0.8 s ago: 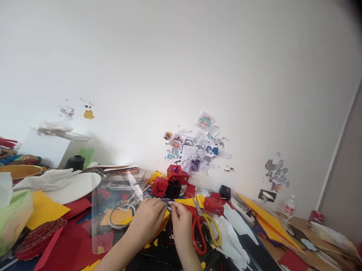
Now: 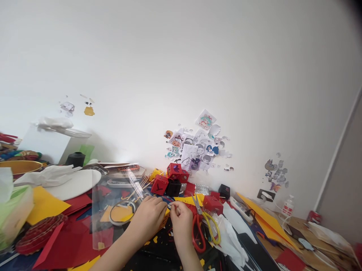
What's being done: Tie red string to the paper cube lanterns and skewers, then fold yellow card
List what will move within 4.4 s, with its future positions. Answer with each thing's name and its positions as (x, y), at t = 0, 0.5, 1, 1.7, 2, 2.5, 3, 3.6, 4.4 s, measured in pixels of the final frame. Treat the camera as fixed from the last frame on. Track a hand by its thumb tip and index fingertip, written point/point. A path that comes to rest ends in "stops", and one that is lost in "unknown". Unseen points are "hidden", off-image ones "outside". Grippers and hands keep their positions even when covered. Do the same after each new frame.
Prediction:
left hand: (164, 206)/(165, 214) (164, 205)/(166, 209) (163, 205)/(165, 208) (161, 206)/(162, 213) (158, 202)/(158, 207) (137, 190)/(143, 189) (162, 203)/(165, 206) (163, 202)/(162, 208) (158, 198)/(154, 205)
right hand: (173, 204)/(169, 210) (173, 204)/(167, 206) (170, 206)/(165, 204) (170, 206)/(165, 207) (170, 204)/(165, 205) (168, 205)/(164, 206) (166, 205)/(161, 207) (167, 206)/(162, 203) (167, 218)/(159, 225)

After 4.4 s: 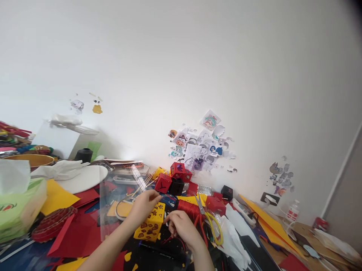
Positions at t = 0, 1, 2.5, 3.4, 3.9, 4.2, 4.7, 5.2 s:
yellow paper cube lantern: (152, 222) (152, 222) (149, 226) (149, 227) stops
left hand: (162, 196)/(159, 203) (162, 203)/(158, 209) (160, 217)/(158, 220) (159, 220)/(153, 225) (160, 220)/(152, 225) (158, 220)/(154, 224) (159, 219)/(153, 224) (156, 219)/(156, 220)
right hand: (171, 216)/(163, 222) (163, 220)/(161, 222) (164, 218)/(159, 221) (165, 217)/(159, 222) (164, 217)/(157, 220) (164, 218)/(158, 220) (164, 220)/(159, 222) (162, 222)/(160, 222)

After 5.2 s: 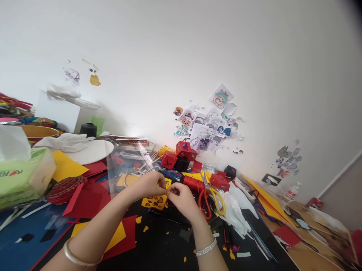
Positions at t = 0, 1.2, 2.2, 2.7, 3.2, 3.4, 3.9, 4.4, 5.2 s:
yellow paper cube lantern: (155, 199) (155, 199) (160, 188) stops
left hand: (163, 191)/(163, 192) (165, 189)/(164, 187) (159, 198)/(168, 197) (159, 200)/(169, 195) (162, 194)/(163, 192) (162, 197)/(166, 194) (158, 196)/(163, 193) stops
right hand: (168, 193)/(166, 194) (168, 194)/(166, 190) (167, 191)/(168, 185) stops

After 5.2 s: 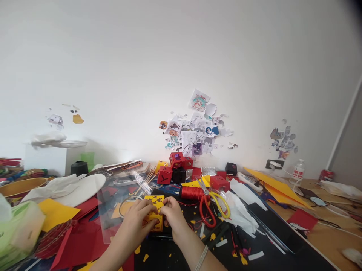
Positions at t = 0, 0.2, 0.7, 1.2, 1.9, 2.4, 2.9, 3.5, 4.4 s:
yellow paper cube lantern: (154, 212) (154, 212) (153, 211) (151, 212) (153, 205) (153, 206) (157, 203) (155, 207) (152, 210)
left hand: (155, 218)/(157, 216) (156, 219)/(158, 217) (155, 218)/(158, 216) (151, 215)/(148, 198) (150, 205)/(144, 190) (150, 203)/(145, 193) (148, 201)/(148, 192) (149, 202)/(150, 193) (145, 199)/(147, 196)
right hand: (159, 212)/(164, 204) (159, 212)/(164, 203) (161, 214)/(163, 204) (165, 207)/(166, 201) (160, 204)/(161, 210) (162, 201)/(165, 209) (168, 195)/(172, 200) (168, 197)/(173, 205) (164, 201)/(167, 210)

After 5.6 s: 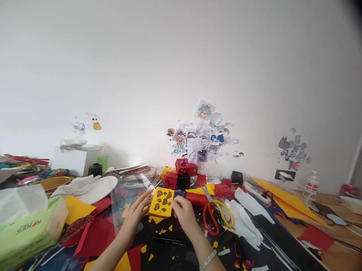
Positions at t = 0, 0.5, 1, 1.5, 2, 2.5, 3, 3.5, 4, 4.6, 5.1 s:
yellow paper cube lantern: (162, 202) (173, 206) (175, 201) (169, 204) (163, 204) (155, 207) (170, 191) (165, 210) (162, 212) (160, 213) (159, 214)
thin roll of white tape: (135, 208) (135, 208) (135, 208) (135, 208) (135, 208) (135, 208) (135, 208) (139, 209) (139, 205) (142, 202) (162, 198)
left hand: (148, 196)/(153, 190) (158, 203)/(160, 197) (154, 202)/(158, 195) (150, 200)/(154, 193) (146, 198)/(148, 197) (140, 198)/(143, 195) (135, 195)/(139, 194) (140, 215)/(144, 214) (143, 206)/(143, 211) (146, 202)/(149, 203) (159, 217)/(167, 212)
right hand: (171, 201)/(176, 210) (183, 195)/(186, 206) unknown

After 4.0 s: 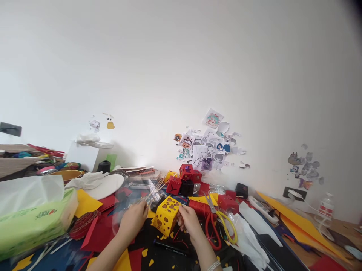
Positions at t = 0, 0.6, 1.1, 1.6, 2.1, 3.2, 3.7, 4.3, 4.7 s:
thin roll of white tape: (145, 205) (150, 203) (168, 202) (168, 201) (173, 204) (148, 201) hidden hidden hidden
strip of white tape: hidden hidden hidden hidden hidden (162, 211) (158, 220) (161, 206) (161, 204)
left hand: (147, 207)/(147, 213) (152, 204)/(155, 205) (163, 220)/(171, 217) (165, 218)/(170, 216) (162, 221)/(171, 215) (156, 208)/(161, 203) (146, 198)/(150, 197) (155, 199)/(155, 210) (156, 200)/(153, 209)
right hand: (177, 203)/(179, 216) (178, 204)/(176, 207) (176, 202)/(174, 209) (176, 202)/(173, 209) (183, 198)/(180, 208) (170, 212)/(167, 217) (168, 216)/(164, 223) (170, 213)/(164, 214) (171, 213)/(163, 206)

